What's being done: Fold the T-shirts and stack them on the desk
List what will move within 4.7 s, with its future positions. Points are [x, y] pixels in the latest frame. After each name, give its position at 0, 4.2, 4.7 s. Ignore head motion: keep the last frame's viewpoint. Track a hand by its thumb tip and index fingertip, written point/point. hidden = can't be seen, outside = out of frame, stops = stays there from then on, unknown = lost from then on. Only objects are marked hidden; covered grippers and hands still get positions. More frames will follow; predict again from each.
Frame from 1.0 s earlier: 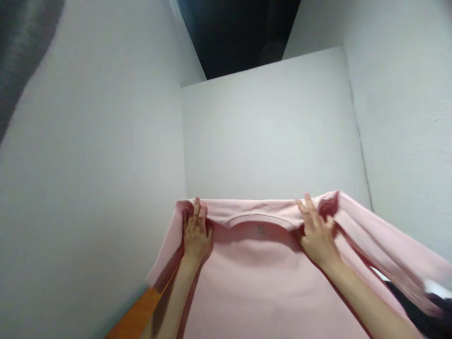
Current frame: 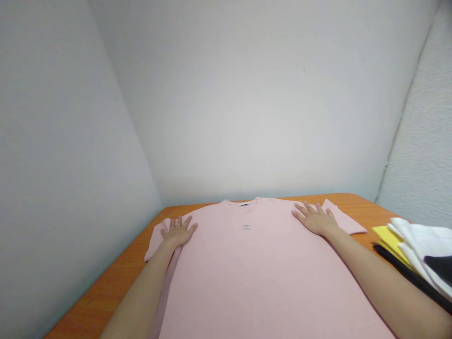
pink T-shirt: [258, 273] [249, 293] [241, 287]
left hand: [196, 224]/[190, 217] outside [193, 249]/[180, 258]
right hand: [295, 213]/[297, 204] [230, 232]/[234, 218] [215, 243]/[222, 224]

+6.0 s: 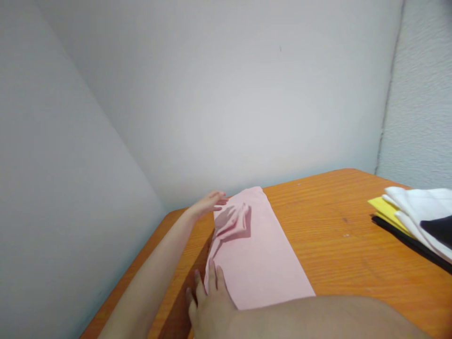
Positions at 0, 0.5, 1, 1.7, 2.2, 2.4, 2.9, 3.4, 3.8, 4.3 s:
pink T-shirt: [254, 259] [257, 269] [255, 309] [262, 335] [293, 309] [273, 279] [286, 315] outside outside outside
left hand: [223, 195]/[225, 199] [241, 225]/[236, 214] [210, 338]/[228, 299] outside [206, 296]/[215, 294] [212, 253]/[210, 273] [244, 301]/[246, 307] [406, 107]/[388, 124] outside/[441, 204] outside
right hand: outside/[185, 291] outside outside outside unknown

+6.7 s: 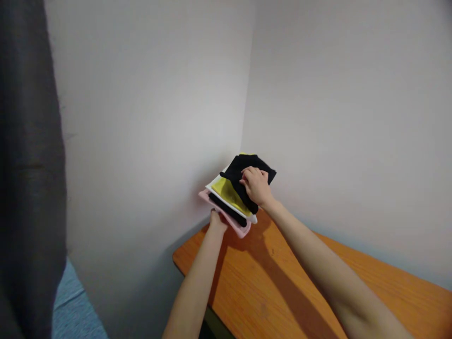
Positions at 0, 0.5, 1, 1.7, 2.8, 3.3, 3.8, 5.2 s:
black T-shirt with white logo: [247, 177] [290, 262] [317, 309] outside outside outside outside outside
right hand: [244, 182]/[244, 183] [320, 256]/[320, 264] unknown

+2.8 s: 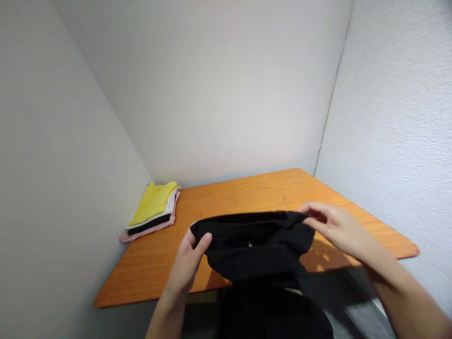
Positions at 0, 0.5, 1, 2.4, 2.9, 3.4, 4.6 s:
black T-shirt with white logo: [254, 250] [262, 211] [268, 211] [253, 231] [256, 237] [252, 231] [240, 228]
left hand: [209, 234]/[210, 226] [137, 199]/[143, 197] [164, 138]/[151, 142] [239, 197]/[237, 188] unknown
right hand: [301, 220]/[302, 223] [380, 152]/[359, 143] unknown

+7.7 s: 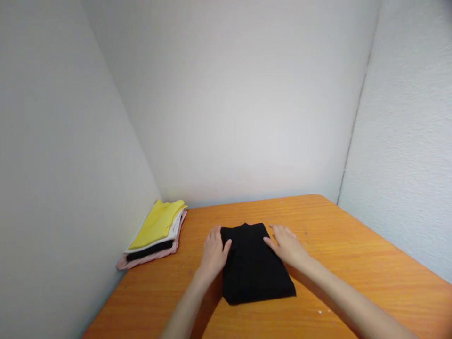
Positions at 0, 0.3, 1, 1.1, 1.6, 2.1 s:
black T-shirt with white logo: [253, 264] [249, 263] [252, 254] [250, 256] [250, 256] [249, 260]
left hand: [231, 238]/[223, 226] [244, 246]/[240, 234] [232, 237]/[228, 229] [222, 244]/[219, 241] [230, 286]/[227, 289] [223, 289]/[224, 301]
right hand: [266, 236]/[268, 226] [252, 255]/[253, 238] [254, 239]/[255, 229] [268, 240]/[270, 237] [282, 276]/[291, 284] [288, 275]/[294, 288]

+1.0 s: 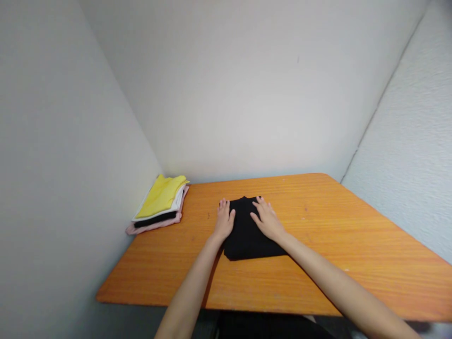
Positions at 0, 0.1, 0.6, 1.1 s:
left hand: [233, 213]/[229, 207] [222, 219]/[220, 217] [229, 256]/[226, 258] [222, 258]/[223, 267]
right hand: [254, 216]/[255, 207] [268, 218]/[269, 215] [278, 249]/[286, 256] [284, 249]/[289, 259]

